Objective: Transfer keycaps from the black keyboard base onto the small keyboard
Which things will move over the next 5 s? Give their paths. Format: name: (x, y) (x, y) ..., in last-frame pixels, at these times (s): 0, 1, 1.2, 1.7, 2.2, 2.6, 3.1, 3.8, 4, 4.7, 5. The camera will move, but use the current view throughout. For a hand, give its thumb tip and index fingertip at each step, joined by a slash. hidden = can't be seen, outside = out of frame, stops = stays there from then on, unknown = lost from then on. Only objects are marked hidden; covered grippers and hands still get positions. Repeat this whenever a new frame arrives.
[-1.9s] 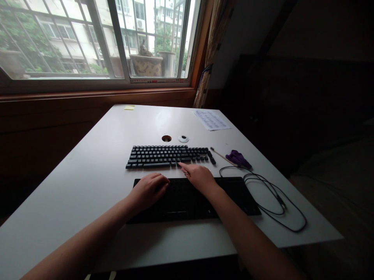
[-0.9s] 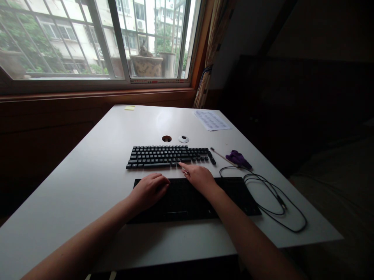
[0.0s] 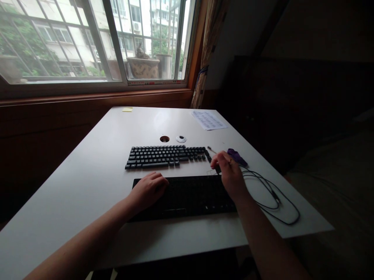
wire keycap puller: (220, 167) (216, 198) (218, 197) (218, 199) (219, 203) (220, 201) (202, 191) (182, 185) (182, 187) (202, 181) (202, 185)
black keycap: hidden (206, 208) (206, 208) (206, 208) (208, 208) (206, 207) (187, 191) (167, 184) (169, 186) (167, 176) (169, 179)
left hand: (164, 186)/(167, 186) (163, 187)/(169, 187) (164, 187)/(169, 187) (164, 186)/(169, 187) (165, 187)/(169, 187) (165, 187)/(169, 187) (171, 192)/(173, 186) (170, 190)/(168, 185) (169, 190)/(168, 186) (166, 181)/(167, 175) (169, 185)/(170, 181)
right hand: (221, 155)/(214, 167) (207, 191)/(216, 206) (212, 190)/(214, 202) (214, 186)/(213, 199) (216, 192)/(214, 204) (219, 187)/(218, 199) (206, 178)/(201, 187) (188, 176)/(181, 182) (184, 180)/(179, 186) (208, 174)/(202, 182) (197, 179)/(191, 180)

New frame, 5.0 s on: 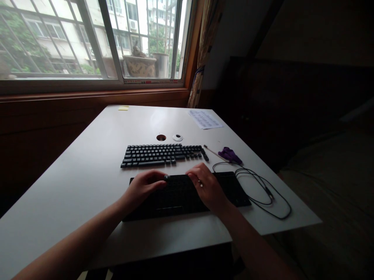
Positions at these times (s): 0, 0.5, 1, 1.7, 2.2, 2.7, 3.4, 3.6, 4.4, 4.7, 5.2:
wire keycap puller: (199, 182) (186, 185) (189, 167) (190, 171) (189, 170) (189, 170) (188, 172) (188, 172) (186, 172) (185, 172) (180, 173)
black keycap: (166, 177) (169, 182) (180, 167) (181, 167) (179, 163) (179, 161) (179, 162) (179, 162) (178, 162) (178, 162) hidden
left hand: (166, 183)/(166, 178) (168, 188)/(166, 182) (162, 184)/(166, 184) (163, 187)/(167, 188) stops
right hand: (193, 176)/(187, 177) (173, 186)/(170, 181) (184, 169)/(183, 167) (186, 171)/(181, 167) (186, 168)/(180, 162) (186, 167)/(180, 160) (185, 169)/(181, 165) (185, 168)/(181, 165) (184, 169)/(177, 162) (184, 169)/(177, 161) (180, 169)/(173, 162)

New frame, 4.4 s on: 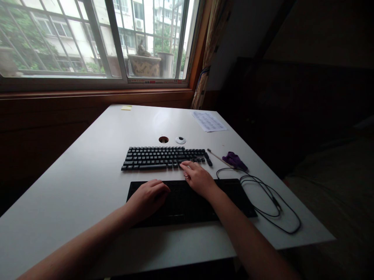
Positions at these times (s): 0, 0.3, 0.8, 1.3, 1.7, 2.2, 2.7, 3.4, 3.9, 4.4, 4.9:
wire keycap puller: (188, 177) (187, 176) (182, 178) (181, 178) (181, 178) (185, 176) (184, 177) (187, 175) (229, 183) (226, 210) (226, 207)
right hand: (186, 173)/(179, 165) (186, 173)/(179, 165) (182, 174)/(175, 166) (182, 175)/(174, 165) (182, 176)/(174, 166) (189, 173)/(181, 164) (187, 175)/(179, 165) (189, 171)/(181, 161) (239, 173)/(227, 181) (217, 204)/(222, 219) (223, 195)/(221, 206)

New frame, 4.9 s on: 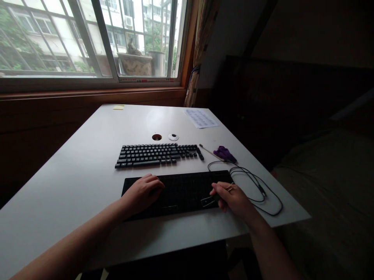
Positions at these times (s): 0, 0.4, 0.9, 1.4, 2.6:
wire keycap puller: (216, 196) (200, 186) (179, 187) (181, 191) (184, 191)
black keycap: (204, 202) (187, 187) (163, 187) (161, 187) (165, 187)
left hand: (160, 189)/(164, 190) (164, 192)/(167, 188) (164, 192)/(166, 187) (160, 190)/(163, 186) (164, 195)/(162, 182)
right hand: (214, 185)/(212, 196) (205, 174)/(199, 183) (185, 177)/(176, 184) (188, 182)/(182, 191) (170, 189)/(168, 184)

